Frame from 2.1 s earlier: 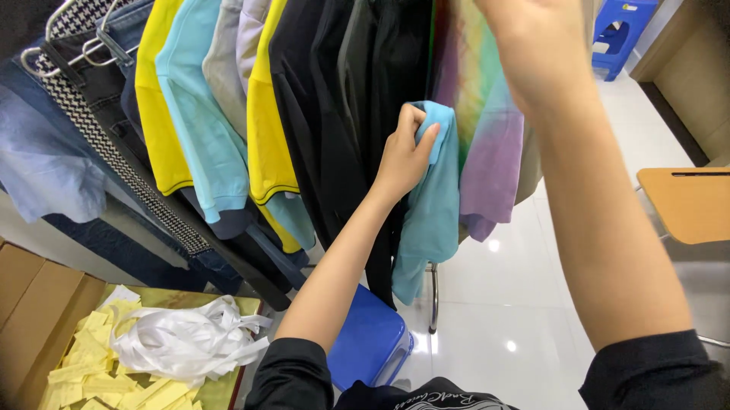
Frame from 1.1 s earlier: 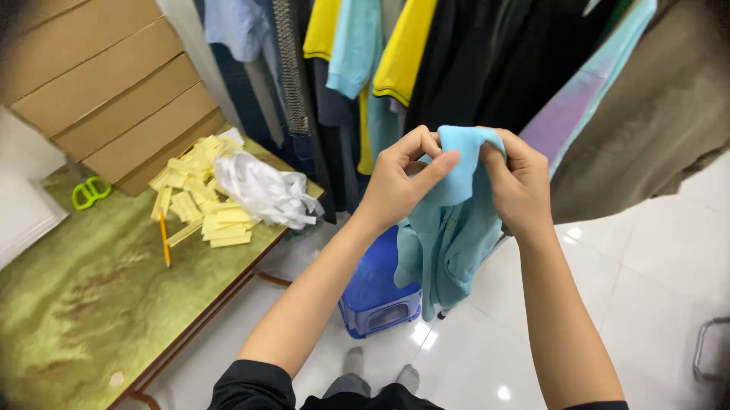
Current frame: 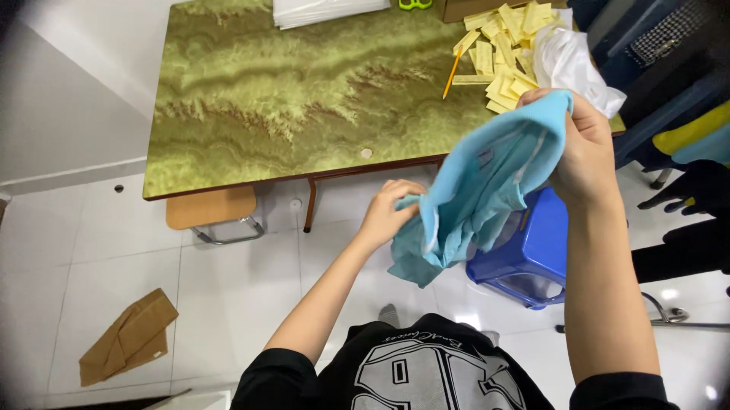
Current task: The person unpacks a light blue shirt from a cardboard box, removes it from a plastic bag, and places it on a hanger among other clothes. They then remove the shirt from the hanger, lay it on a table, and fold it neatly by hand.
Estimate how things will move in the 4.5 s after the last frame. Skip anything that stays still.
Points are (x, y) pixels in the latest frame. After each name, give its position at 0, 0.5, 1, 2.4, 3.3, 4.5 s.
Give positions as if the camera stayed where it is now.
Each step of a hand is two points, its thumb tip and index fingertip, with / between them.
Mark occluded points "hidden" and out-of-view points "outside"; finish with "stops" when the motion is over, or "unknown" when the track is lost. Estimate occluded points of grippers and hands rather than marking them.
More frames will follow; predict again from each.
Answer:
light blue polo shirt: (479, 191) (433, 191) (439, 204) (399, 184) (409, 204) (422, 212)
left hand: (422, 203)/(425, 196) (358, 180)/(358, 180) (362, 201)/(367, 195) (411, 172)/(405, 153) (407, 167)/(414, 154) (386, 180)/(396, 173)
right hand: (544, 99)/(529, 106) (515, 132)/(499, 129) (514, 145)/(505, 141) (409, 173)/(410, 167) (424, 174)/(435, 134) (435, 172)/(442, 159)

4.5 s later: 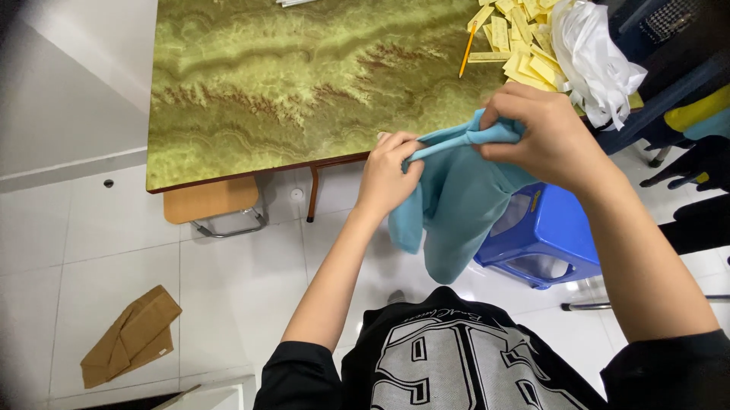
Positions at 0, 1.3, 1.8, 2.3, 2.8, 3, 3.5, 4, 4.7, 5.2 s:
light blue polo shirt: (460, 191) (517, 192) (505, 187) (462, 155) (404, 158) (374, 145) (289, 50) (271, 63) (285, 93) (276, 82)
left hand: (416, 160)/(426, 152) (431, 187)/(431, 176) (385, 156)/(384, 157) (342, 139)/(346, 137) (266, 147)/(270, 145) (230, 133)/(234, 131) (153, 79)/(155, 76) (159, 60)/(156, 66) (195, 87)/(171, 93) (208, 79)/(178, 76)
right hand: (479, 148)/(489, 132) (573, 164)/(586, 147) (589, 158)/(604, 143) (564, 121)/(588, 115) (459, 106)/(469, 86) (424, 66)/(432, 40) outside outside (271, 22)/(265, 10) (244, 110)/(239, 103)

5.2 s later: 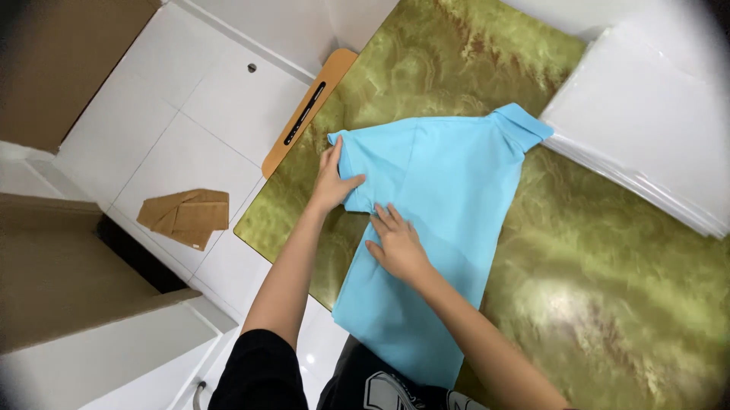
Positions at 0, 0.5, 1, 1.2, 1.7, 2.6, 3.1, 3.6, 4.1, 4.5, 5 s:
light blue polo shirt: (428, 233) (417, 234) (418, 233) (423, 236) (427, 238) (422, 237) (414, 243) (417, 246) (414, 250) (409, 263) (411, 265)
left hand: (362, 173)/(339, 137) (349, 190)/(329, 146) (391, 226)/(419, 200) (410, 239)/(428, 212) (421, 156)/(427, 133) (416, 142)/(424, 132) (404, 156)/(409, 151) (411, 157)/(419, 136) (399, 170)/(403, 166) (383, 206)/(389, 201) (397, 203)/(408, 178)
right hand: (369, 240)/(373, 216) (376, 172)/(385, 141) (486, 157)/(485, 144) (509, 161)/(531, 158) (499, 153)/(523, 155) (496, 154)/(506, 151) (515, 173)/(500, 175) (473, 190)/(492, 165) (498, 204)/(503, 187) (505, 229)/(492, 222) (460, 235)/(479, 189)

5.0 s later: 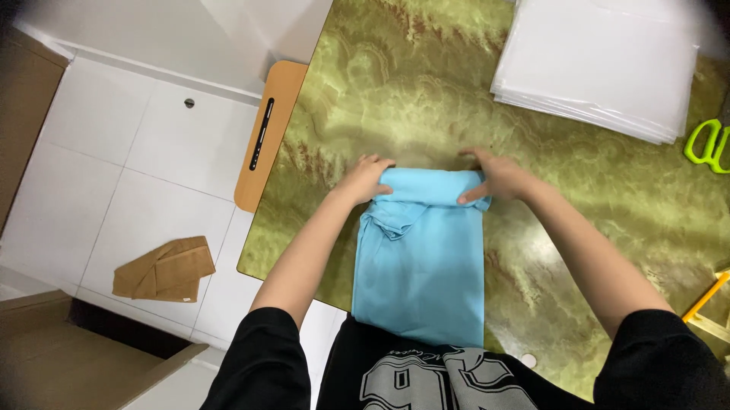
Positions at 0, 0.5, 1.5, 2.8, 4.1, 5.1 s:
light blue polo shirt: (422, 245) (415, 240) (411, 237) (401, 247) (404, 236) (409, 243)
left hand: (391, 191)/(394, 166) (376, 179)/(381, 177) (377, 177)/(385, 160) (372, 216)/(378, 184) (365, 226)/(367, 194) (384, 260)/(377, 222)
right hand: (460, 203)/(463, 157) (468, 184)/(457, 166) (462, 184)/(455, 162) (429, 215)/(436, 190) (427, 219)/(424, 189) (423, 245)/(416, 209)

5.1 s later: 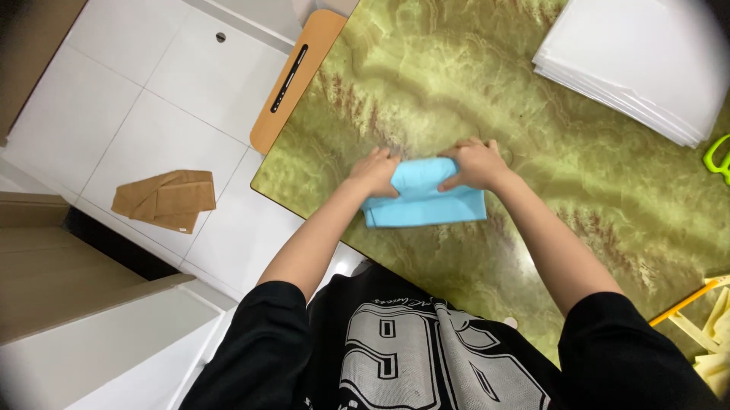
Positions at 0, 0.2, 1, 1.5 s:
light blue polo shirt: (424, 189) (417, 166) (351, 124) (319, 124)
left hand: (397, 199)/(398, 163) (393, 167)/(397, 148) (350, 164)/(337, 127) (320, 163)/(297, 121)
right hand: (438, 193)/(438, 159) (440, 176)/(441, 140) (375, 168)/(391, 130) (398, 182)/(436, 145)

